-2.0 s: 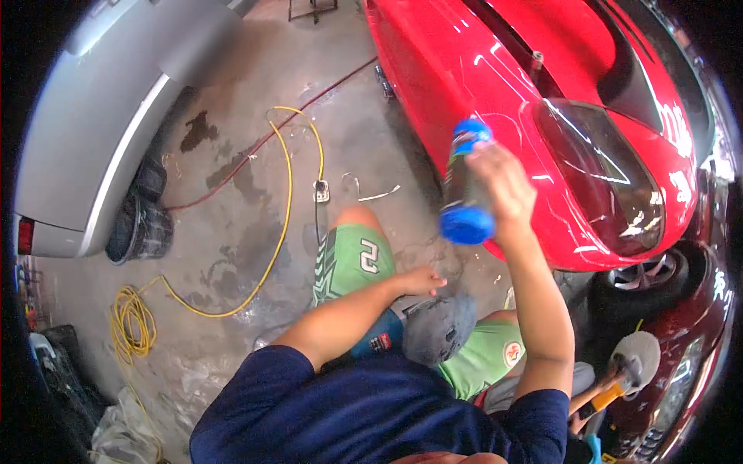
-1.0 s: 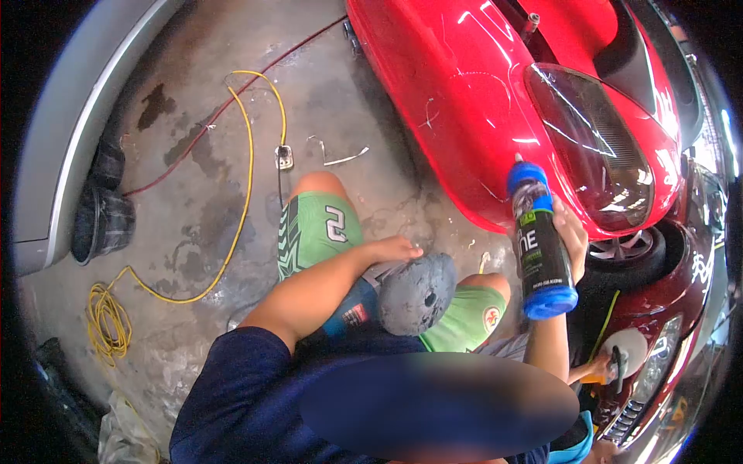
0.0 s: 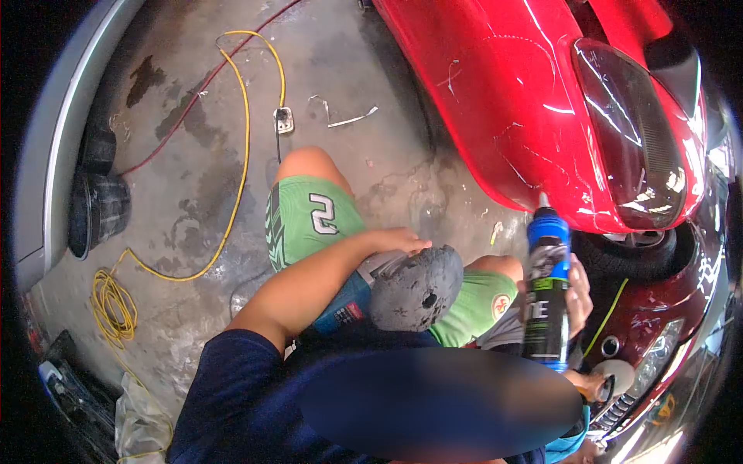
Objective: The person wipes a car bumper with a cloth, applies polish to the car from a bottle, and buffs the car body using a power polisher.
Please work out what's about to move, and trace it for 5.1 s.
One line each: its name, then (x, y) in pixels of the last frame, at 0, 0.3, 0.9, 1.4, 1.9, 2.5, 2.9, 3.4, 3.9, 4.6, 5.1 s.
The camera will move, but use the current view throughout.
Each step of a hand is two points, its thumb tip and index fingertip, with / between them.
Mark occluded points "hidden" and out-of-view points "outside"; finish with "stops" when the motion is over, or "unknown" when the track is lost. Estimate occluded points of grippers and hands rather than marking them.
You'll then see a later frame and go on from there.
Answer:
blue and black polish bottle: (547, 290) (498, 274) (482, 260) (482, 259) (479, 256) (481, 264) (490, 275) (529, 257) (523, 252) (535, 318) (530, 318)
left hand: (432, 243)/(411, 256) (431, 250)/(410, 263) (427, 221)/(425, 210) (429, 226)/(432, 211) (427, 190)/(421, 174) (466, 164)/(447, 140) (466, 194)/(463, 163) (468, 194)/(478, 181) (469, 197)/(478, 190) (523, 244)/(531, 212) (407, 231)/(400, 235)
right hand: (520, 280)/(575, 292) (503, 273)/(514, 271) (470, 260)/(494, 253) (470, 260)/(497, 250) (481, 258)/(480, 252) (482, 265)/(482, 262) (484, 271)/(489, 267) (511, 256)/(548, 255) (506, 247)/(541, 246) (530, 310)/(545, 318) (526, 319)/(536, 314)

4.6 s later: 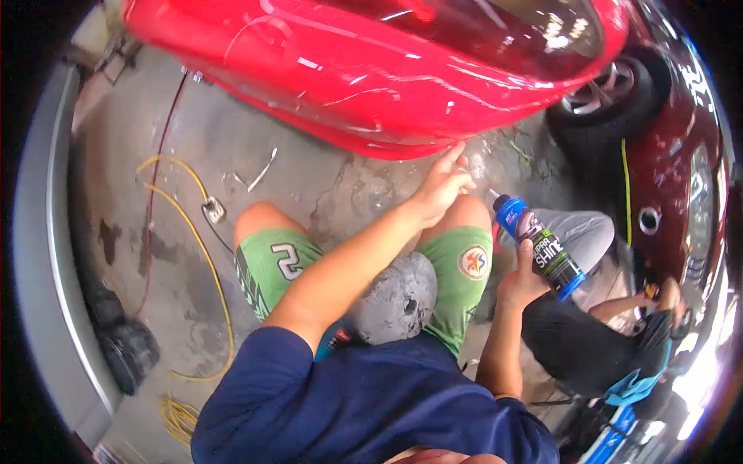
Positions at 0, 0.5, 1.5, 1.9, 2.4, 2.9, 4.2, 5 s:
blue and black polish bottle: (539, 246) (529, 250) (366, 264) (168, 216) (173, 228) (180, 228) stops
teal power polisher with gray pad: (366, 316) (349, 318) (329, 343) (328, 322) (331, 322) (352, 303) (510, 220) (614, 160)
left hand: (470, 181)/(462, 143) (359, 238)/(361, 245) (320, 227)/(353, 213) (178, 205)/(162, 212) (183, 217)/(163, 227) (353, 331)/(340, 275) (580, 254)/(552, 197) (620, 143)/(599, 122)
right hand: (525, 242)/(549, 240) (523, 255)/(536, 241) (363, 270)/(369, 253) (394, 283)/(389, 258) (408, 321)/(413, 282) (404, 280)/(419, 268) (468, 283)/(464, 260) (575, 189)/(574, 188)

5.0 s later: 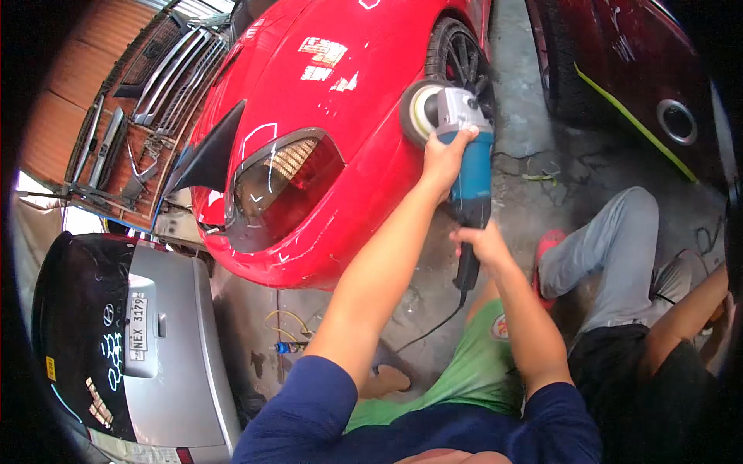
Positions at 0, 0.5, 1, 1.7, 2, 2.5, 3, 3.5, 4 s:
teal power polisher with gray pad: (468, 162) (464, 202) (469, 176) (437, 203) (364, 299) (378, 296) (345, 320) (340, 321) (363, 289)
left hand: (472, 132)/(458, 132) (473, 173)/(452, 167) (484, 156)/(445, 146) (451, 186)/(418, 175) (356, 305)/(340, 275) (360, 299)/(359, 272) (320, 325)/(332, 299) (306, 326)/(327, 292) (325, 286)/(338, 264)
right hand: (453, 234)/(460, 232) (455, 272)/(461, 269) (459, 251)/(460, 249) (438, 282)/(441, 273) (382, 356)/(388, 344) (393, 353)/(402, 340) (368, 365)/(375, 352) (372, 364)/(384, 345) (377, 360)/(398, 348)

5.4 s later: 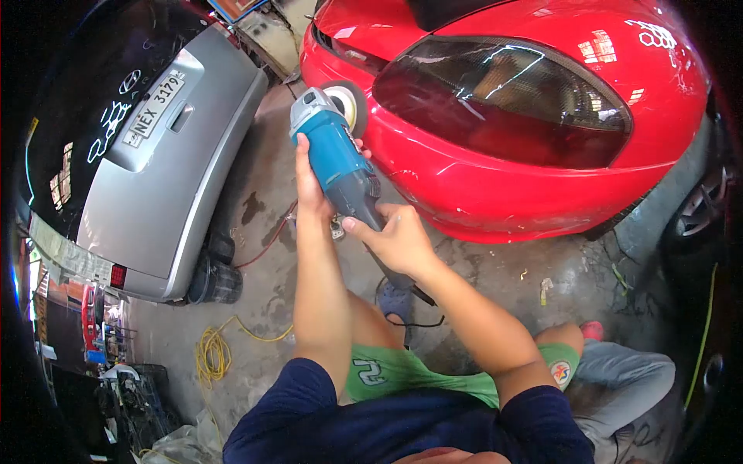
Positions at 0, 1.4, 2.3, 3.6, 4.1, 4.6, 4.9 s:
teal power polisher with gray pad: (333, 154) (353, 142) (370, 135) (410, 217) (342, 187) (366, 214) (476, 296)
left hand: (296, 135)/(351, 131) (331, 130)/(369, 142) (338, 121)/(380, 131) (365, 205)/(423, 200) (307, 164)/(360, 165) (330, 203)/(378, 190) (491, 317)/(498, 281)
right hand: (348, 227)/(367, 231) (366, 215)/(356, 229) (373, 212)/(357, 233) (401, 349)/(403, 341) (346, 271)/(370, 264) (379, 312)/(403, 302) (460, 373)/(478, 360)

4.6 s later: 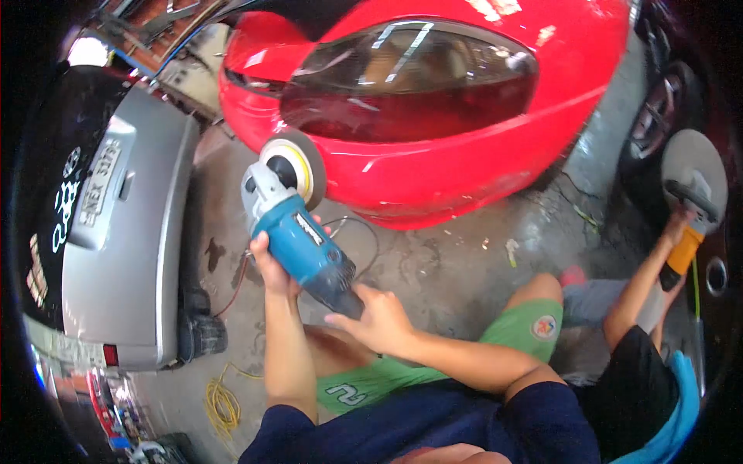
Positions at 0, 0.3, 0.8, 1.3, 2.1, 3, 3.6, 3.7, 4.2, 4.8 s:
teal power polisher with gray pad: (293, 234) (421, 281) (344, 263) (426, 276) (566, 209) (262, 216) (299, 252) (293, 245) (305, 243) (316, 255)
left hand: (256, 234)/(301, 208) (434, 298)/(440, 260) (325, 274)/(355, 239) (439, 290)/(442, 251) (590, 224)/(554, 180) (238, 206)/(269, 188) (268, 241)/(314, 223) (265, 235)/(309, 219) (275, 235)/(320, 216) (290, 249)/(329, 228)
right hand: (330, 321)/(353, 305) (433, 358)/(448, 340) (375, 332)/(397, 316) (435, 331)/(447, 309) (518, 267)/(520, 258) (280, 277)/(309, 262) (300, 318)/(339, 314) (297, 315)/(336, 308) (321, 316)/(366, 274) (331, 323)/(374, 285)

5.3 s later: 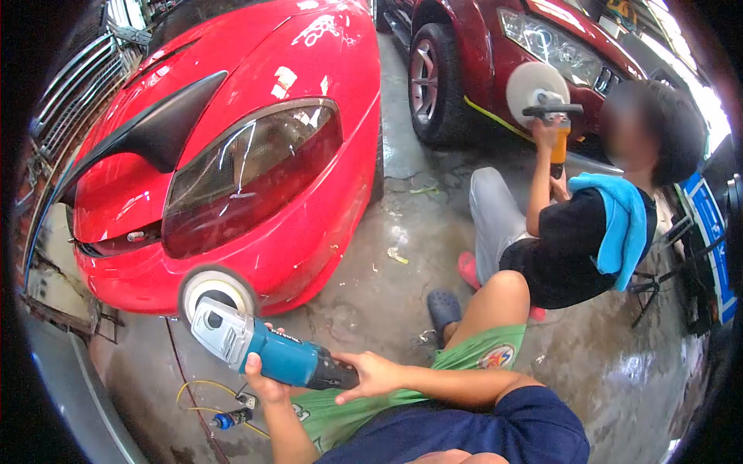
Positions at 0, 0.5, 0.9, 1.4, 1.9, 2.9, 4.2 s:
teal power polisher with gray pad: (269, 351) (310, 329) (293, 352) (325, 325) (320, 335) (260, 341) (176, 336)
left hand: (247, 356)/(258, 325) (312, 339)/(295, 309) (285, 357)/(292, 321) (324, 322)/(305, 291) (317, 331)/(299, 301) (244, 348)/(247, 312) (141, 326)/(170, 302)
right hand: (340, 401)/(329, 358) (361, 390)/(360, 375) (360, 391)/(361, 372) (365, 385)/(362, 372) (367, 386)/(364, 369) (332, 407)/(334, 386) (257, 405)/(258, 386)

